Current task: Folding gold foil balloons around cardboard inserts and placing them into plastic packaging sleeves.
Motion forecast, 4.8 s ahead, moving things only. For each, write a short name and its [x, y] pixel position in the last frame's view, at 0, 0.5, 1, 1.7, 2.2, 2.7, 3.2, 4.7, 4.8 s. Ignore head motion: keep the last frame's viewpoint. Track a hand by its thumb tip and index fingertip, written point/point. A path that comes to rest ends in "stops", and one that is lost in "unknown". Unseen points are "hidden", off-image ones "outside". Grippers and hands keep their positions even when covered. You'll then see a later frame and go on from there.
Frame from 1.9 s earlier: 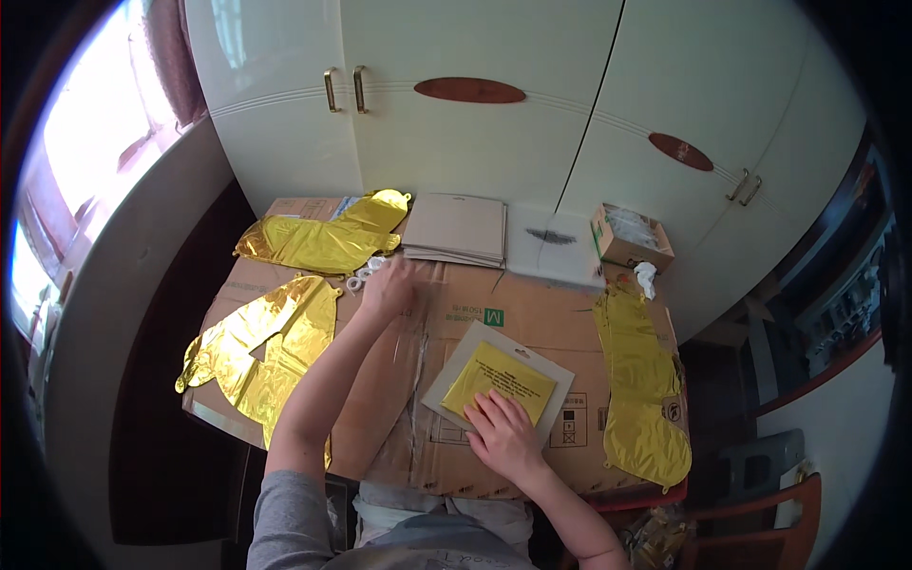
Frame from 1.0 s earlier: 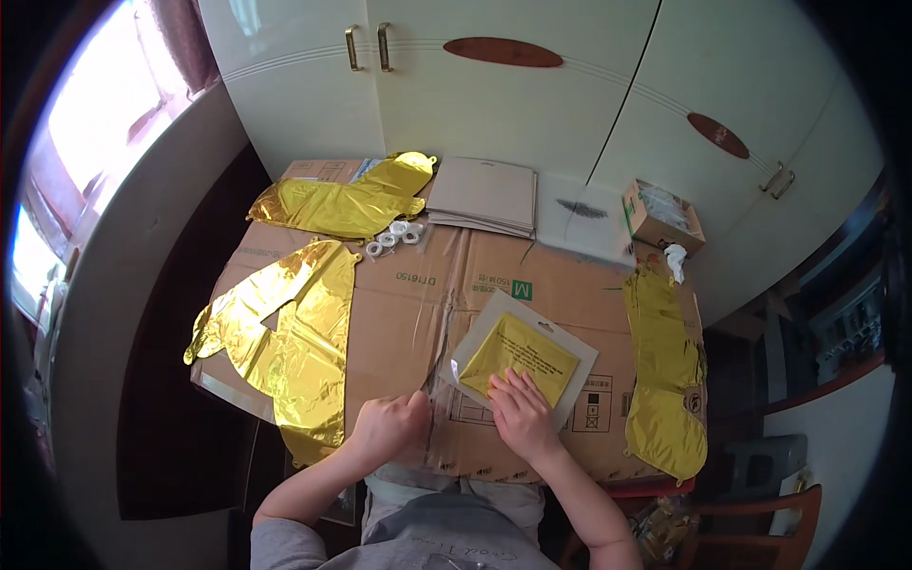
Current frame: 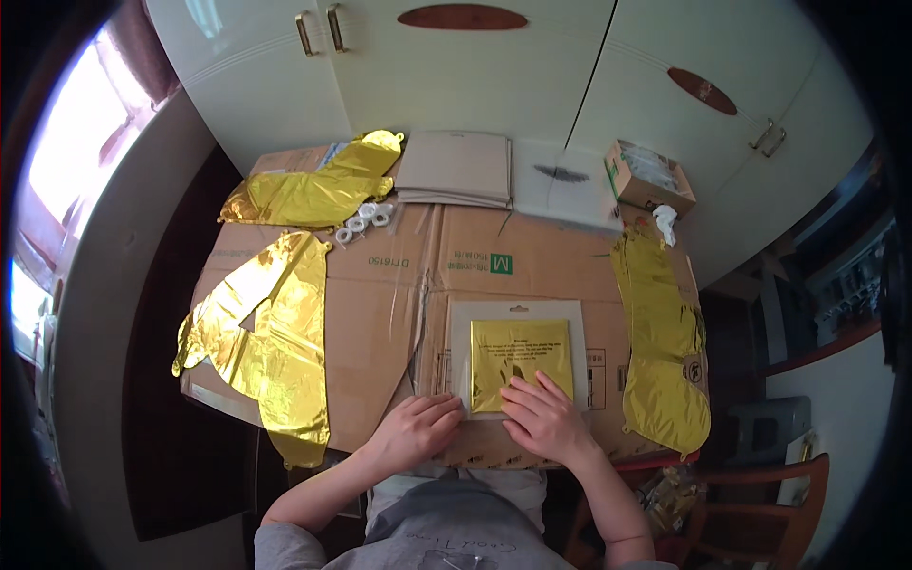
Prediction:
plastic sleeve with folded gold balloon and card insert: [519, 361] [519, 362] [520, 364] [511, 367] [525, 397] [517, 397] [509, 410] stops
left hand: [452, 431]/[457, 415] [436, 439]/[450, 423] [438, 441]/[456, 420] [448, 455]/[459, 435] [455, 471]/[443, 455] [452, 466]/[458, 449] [435, 467]/[443, 459] [433, 445]/[432, 447] [425, 440]/[425, 438]
right hand: [509, 420]/[509, 406] [461, 452]/[462, 442] [464, 446]/[464, 442] [483, 451]/[485, 450] [571, 470]/[568, 471] [652, 472]/[675, 452] [562, 474]/[565, 455] [565, 459]/[572, 454] [572, 455]/[581, 446]

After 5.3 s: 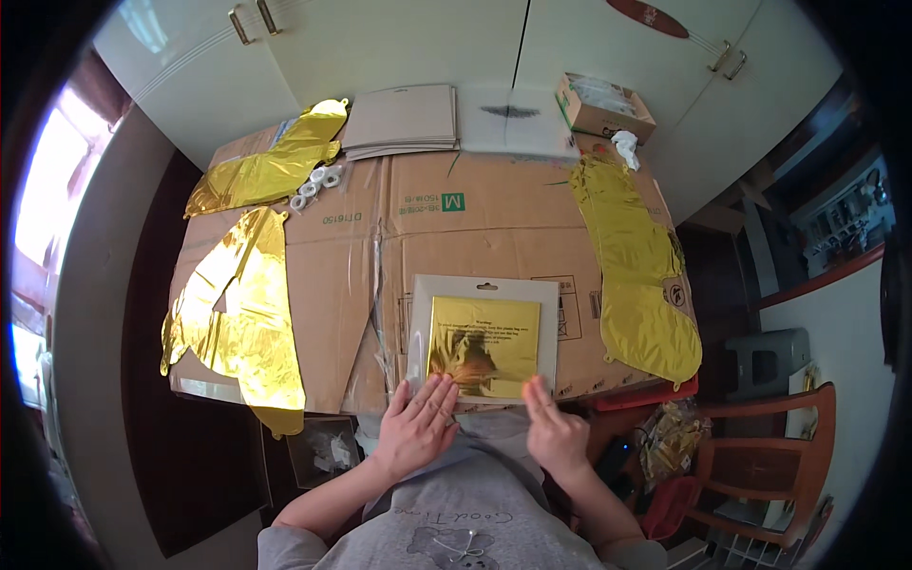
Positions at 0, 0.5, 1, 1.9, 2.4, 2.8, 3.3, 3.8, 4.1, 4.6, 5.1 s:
plastic sleeve with folded gold balloon and card insert: [484, 342] [484, 338] [481, 340] [466, 345] [473, 364] [576, 435] [641, 418] hidden hidden hidden hidden
left hand: [452, 426]/[453, 386] [417, 370]/[393, 334] [424, 369]/[404, 323] [407, 361]/[409, 341] [422, 361]/[426, 353] [501, 455]/[502, 446] [542, 465]/[572, 447] [500, 450]/[511, 434] [498, 449]/[513, 421] [383, 440]/[399, 447] [324, 456]/[314, 454]
right hand: [542, 415]/[529, 384] [559, 377]/[564, 348] [541, 379]/[549, 344] [526, 352]/[530, 319] [524, 365]/[525, 353] [660, 432]/[644, 428] [663, 432]/[661, 427] [630, 355]/[636, 351] [570, 400]/[572, 385] [426, 444]/[415, 431] [317, 415]/[301, 410]

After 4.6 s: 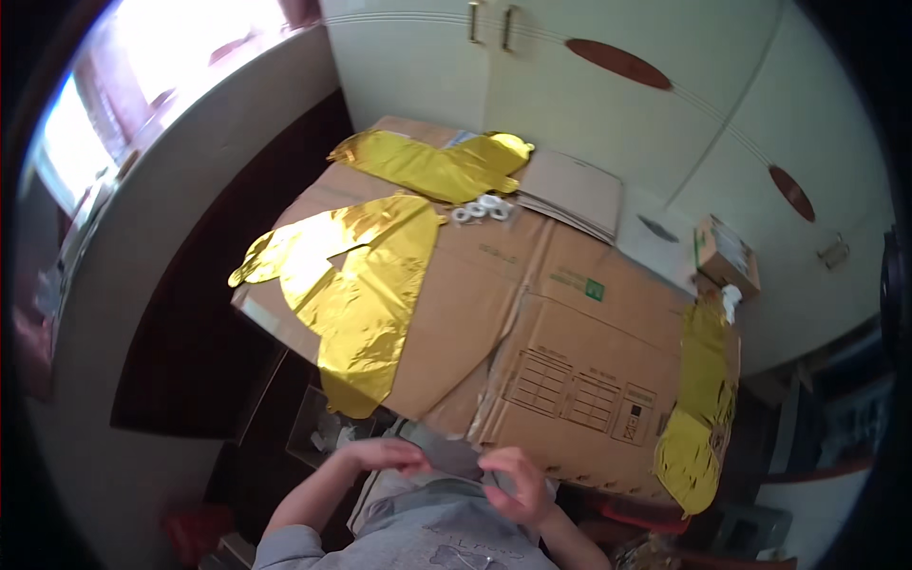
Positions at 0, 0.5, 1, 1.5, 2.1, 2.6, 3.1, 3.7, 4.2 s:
gold foil number 4 balloon: [356, 282] [348, 281] [348, 280] [340, 274] [303, 206] [134, 226] [75, 266] [438, 287] [575, 364]
left hand: [420, 458]/[428, 470] [330, 437]/[319, 430] [286, 395]/[273, 381] [329, 357]/[325, 342] [200, 248]/[200, 242] [68, 259]/[68, 258] unknown
right hand: [487, 482]/[484, 468] [384, 411]/[370, 398] [378, 402]/[379, 396] [352, 371]/[356, 358] [384, 277]/[391, 242] unknown

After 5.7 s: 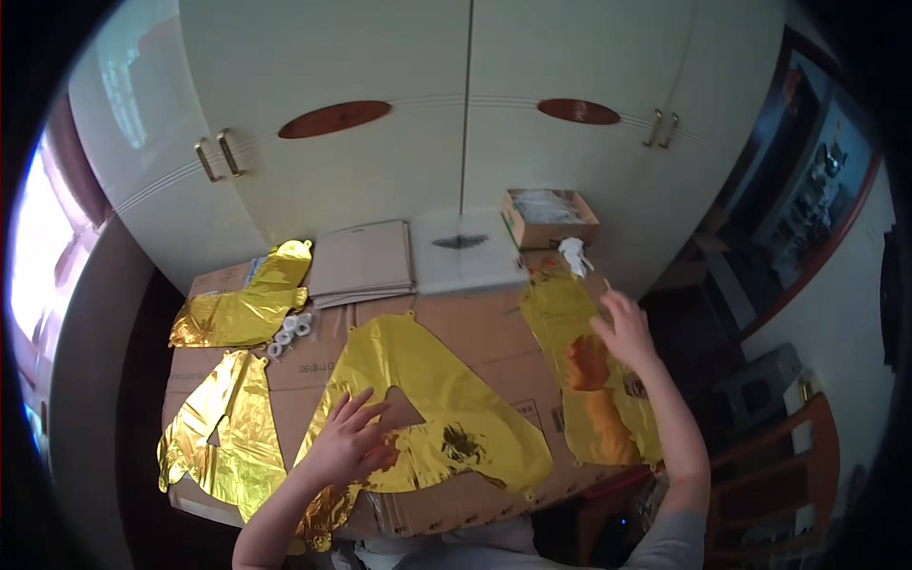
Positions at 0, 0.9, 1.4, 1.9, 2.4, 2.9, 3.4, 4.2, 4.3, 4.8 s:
gold foil number 4 balloon: [420, 413] [316, 490] stops
gold foil number 1 balloon: [589, 370] [601, 369] [684, 277] [581, 413] [498, 432] [466, 434] [415, 415] stops
left hand: [392, 454]/[394, 426] [578, 402]/[574, 386] [582, 394]/[586, 347] [567, 313]/[571, 286] [455, 316]/[453, 323] [430, 370]/[423, 324] [361, 359]/[350, 323] [414, 423]/[403, 375] unknown
right hand: [593, 323]/[607, 298] [632, 389]/[631, 389] [733, 292]/[724, 296] [607, 532]/[610, 521] [484, 539]/[485, 531] [435, 538]/[432, 531] [455, 475]/[453, 461] [512, 516]/[495, 482] [523, 523]/[497, 505] [529, 510]/[513, 506]

